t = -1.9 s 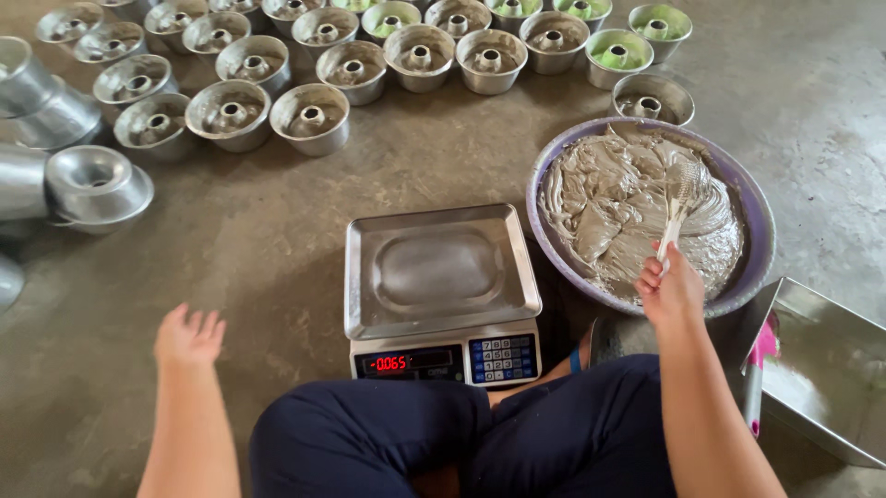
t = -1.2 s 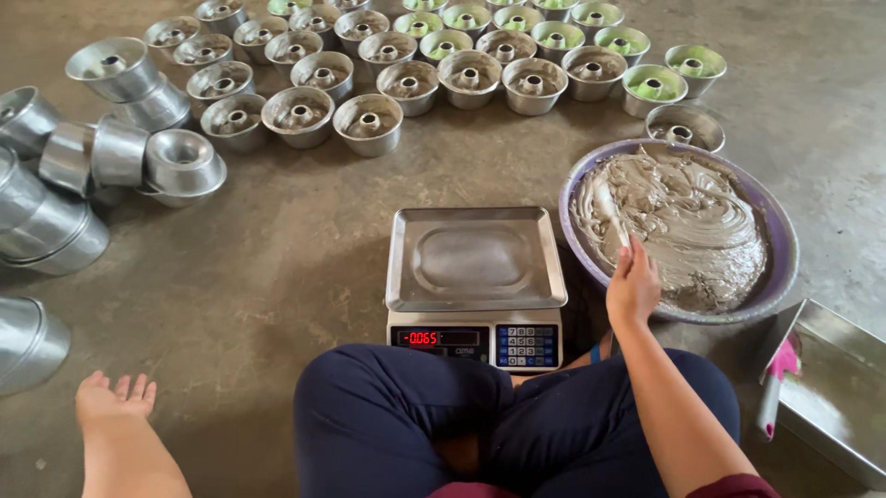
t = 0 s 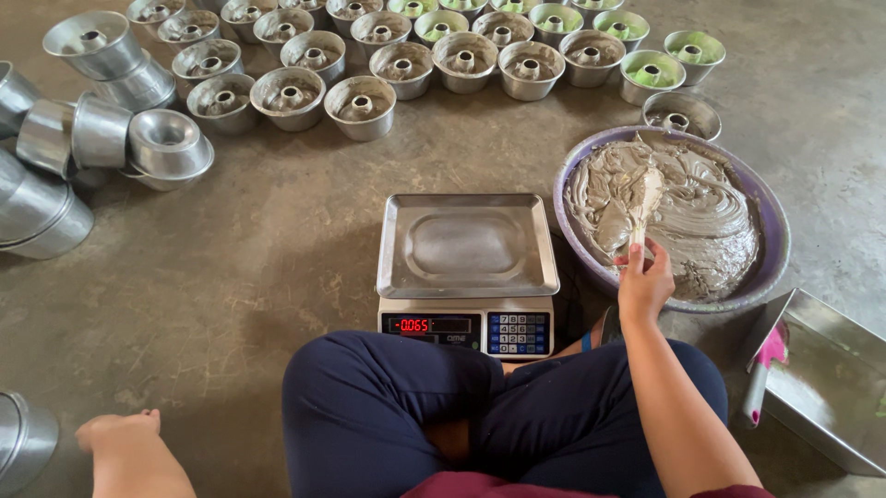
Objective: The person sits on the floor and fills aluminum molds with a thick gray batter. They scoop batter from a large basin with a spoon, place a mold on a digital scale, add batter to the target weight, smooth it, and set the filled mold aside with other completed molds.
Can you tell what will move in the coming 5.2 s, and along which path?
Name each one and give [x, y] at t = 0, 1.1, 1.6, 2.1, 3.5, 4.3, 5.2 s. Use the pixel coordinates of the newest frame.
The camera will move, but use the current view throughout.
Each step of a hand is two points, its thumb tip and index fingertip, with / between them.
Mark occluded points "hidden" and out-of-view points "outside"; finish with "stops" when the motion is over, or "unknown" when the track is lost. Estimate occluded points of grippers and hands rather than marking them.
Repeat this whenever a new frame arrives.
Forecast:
white plastic spoon: [645, 208] [626, 206] [629, 208] [632, 205] [499, 170] [715, 231] [724, 246]
left hand: [82, 416]/[115, 401] [398, 222]/[382, 206] [354, 197]/[337, 185] [167, 243]/[151, 247] [477, 223]/[448, 194] [669, 252]/[648, 211] [667, 274]/[633, 238]
right hand: [634, 244]/[638, 239] [622, 247]/[631, 240] [625, 247]/[634, 239] [624, 244]/[633, 240] [516, 213]/[519, 210] [703, 274]/[707, 270] [707, 286]/[712, 281]

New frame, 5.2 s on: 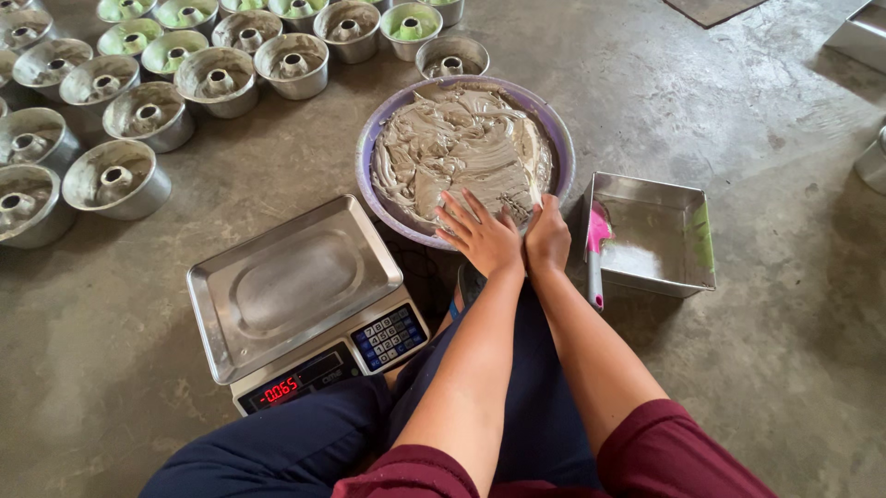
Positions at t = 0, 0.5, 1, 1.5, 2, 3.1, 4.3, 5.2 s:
white plastic spoon: [530, 163] [524, 161] [505, 164] [487, 186] hidden [474, 209] stops
black and white checkered cloth: hidden hidden hidden [621, 420] hidden [621, 397] [349, 366] [352, 273]
left hand: [504, 207]/[461, 189] [501, 207]/[456, 191] [493, 208]/[476, 201] [452, 209]/[409, 194] [439, 207]/[400, 192] [555, 231]/[540, 206] [340, 309]/[337, 312] [341, 234]/[365, 229]
right hand: [538, 202]/[540, 195] [534, 202]/[537, 194] [513, 201]/[537, 185] [507, 174]/[513, 153] [450, 193]/[458, 176] [599, 413]/[618, 427] [331, 330]/[295, 292] [351, 279]/[354, 252]

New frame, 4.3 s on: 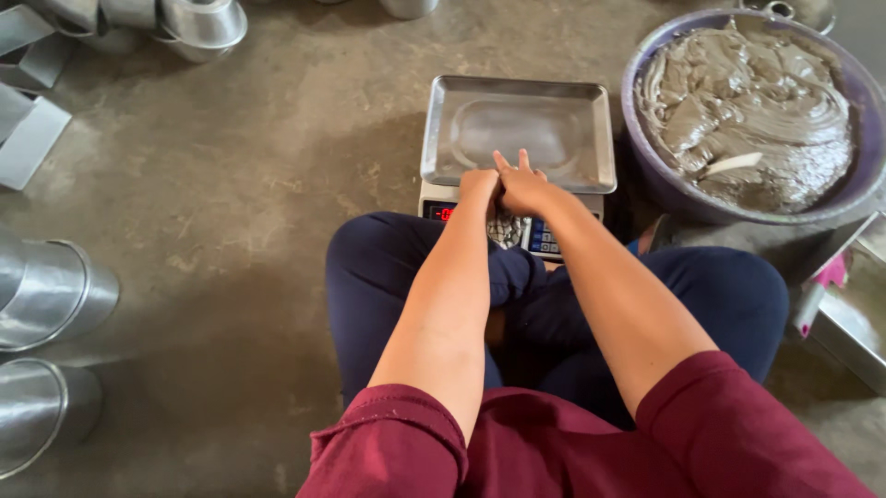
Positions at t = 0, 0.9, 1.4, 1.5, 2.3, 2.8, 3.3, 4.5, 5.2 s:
black and white checkered cloth: [507, 228] [570, 151] [559, 157] [570, 150] [544, 134] [538, 137] [459, 96] [586, 169] [598, 99]
left hand: [507, 186]/[500, 187] [559, 120]/[579, 129] [547, 135]/[554, 142] [560, 121]/[575, 120] [494, 110]/[546, 114] [419, 141]/[420, 153] [423, 171]/[424, 167] [424, 151]/[394, 136] [426, 168]/[418, 157]
right hand: [501, 194]/[491, 145] [546, 163]/[560, 142] [550, 170]/[552, 162] [560, 146]/[568, 131] [543, 146]/[545, 134] [498, 176]/[512, 144] [449, 122]/[440, 84] [591, 193]/[593, 195] [580, 125]/[587, 121]

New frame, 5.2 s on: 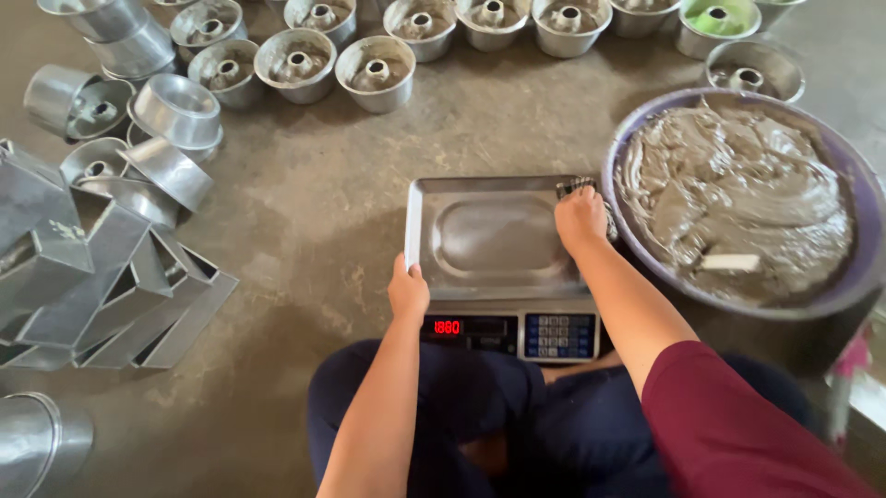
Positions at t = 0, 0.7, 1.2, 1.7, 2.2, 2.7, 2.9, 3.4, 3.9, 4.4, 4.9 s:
black and white checkered cloth: [581, 196] [590, 239] [685, 323] outside outside hidden hidden hidden hidden hidden hidden
stack of square aluminum pans: [152, 307] [152, 307] [152, 307] [152, 307] [152, 307] [152, 307] [152, 307] [152, 307] [180, 312] [177, 316] [172, 320]
left hand: [414, 261]/[405, 250] [412, 262]/[405, 252] [412, 243]/[393, 241] [380, 248]/[399, 273] [370, 240]/[363, 247] [215, 352]/[188, 361] [184, 357]/[186, 358] [158, 356]/[180, 354] [168, 335]/[183, 325] [220, 283]/[228, 292] [241, 239]/[253, 266]
right hand: [566, 205]/[572, 200] [573, 244]/[579, 239] [673, 268]/[669, 267] [821, 465]/[824, 470] [670, 252]/[678, 239] [515, 222]/[529, 188] [517, 218]/[529, 190] [523, 215]/[534, 192] [519, 219]/[532, 196] stops

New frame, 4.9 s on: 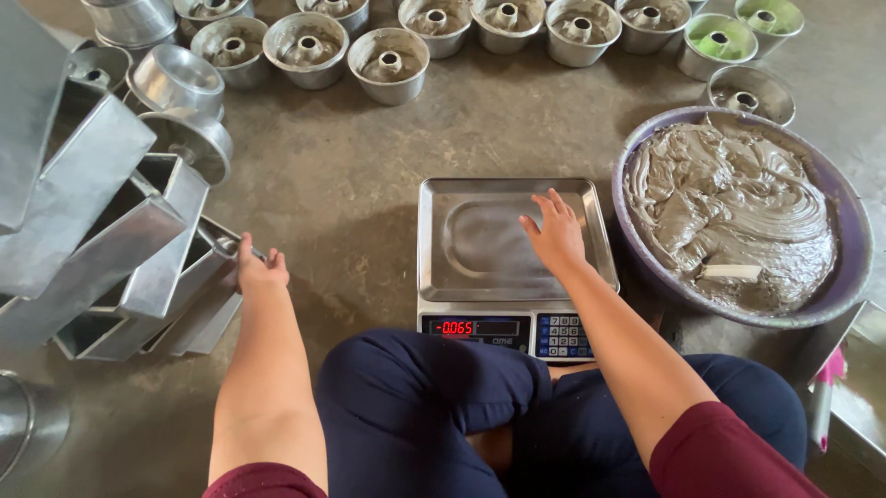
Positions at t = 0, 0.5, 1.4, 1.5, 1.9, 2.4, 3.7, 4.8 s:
square aluminum pan: [90, 270] [90, 270] [90, 270] [90, 270] [130, 287] [125, 262] [134, 325] [163, 396]
stack of square aluminum pans: [163, 302] [161, 302] [160, 300] [160, 300] [188, 307] [190, 308] [198, 367] [196, 388]
left hand: [241, 222]/[249, 250] [225, 236]/[227, 273] [248, 280]/[216, 307] [217, 313]/[201, 338] [171, 337]/[173, 338] [177, 337]/[180, 338] [195, 393]/[184, 396] [63, 432]/[68, 437]
right hand: [522, 219]/[536, 197] [528, 221]/[539, 199] [529, 227]/[539, 203] [530, 228]/[539, 204] [527, 233]/[535, 210] [526, 233]/[533, 210] [525, 229]/[530, 209] [534, 235]/[538, 216]

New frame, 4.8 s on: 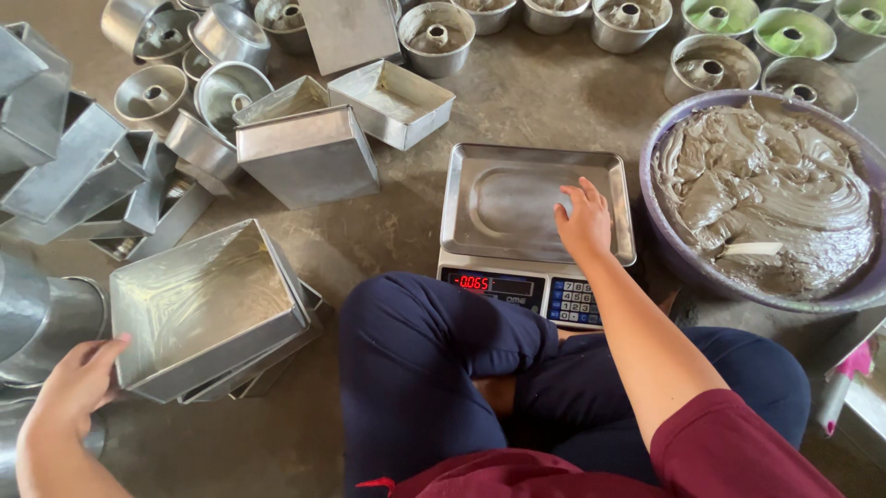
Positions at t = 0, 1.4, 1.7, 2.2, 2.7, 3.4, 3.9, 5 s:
white plastic spoon: [750, 249] [750, 249] [750, 249] [750, 249] [750, 249] [750, 249] [727, 252] [834, 279]
square aluminum pan: [208, 307] [554, 193] stops
left hand: [124, 330]/[127, 338] [498, 192]/[488, 190] [445, 182]/[446, 183] [412, 184]/[426, 186] [409, 187]/[426, 192] [407, 190]/[424, 194] [416, 186]/[431, 190] [408, 187]/[423, 194]
right hand: [557, 208]/[563, 190] [630, 193]/[616, 210] [637, 256]/[634, 272] [595, 312]/[613, 285] [592, 307]/[611, 279] [591, 308]/[615, 284] [746, 251]/[754, 249] [870, 331]/[853, 308]

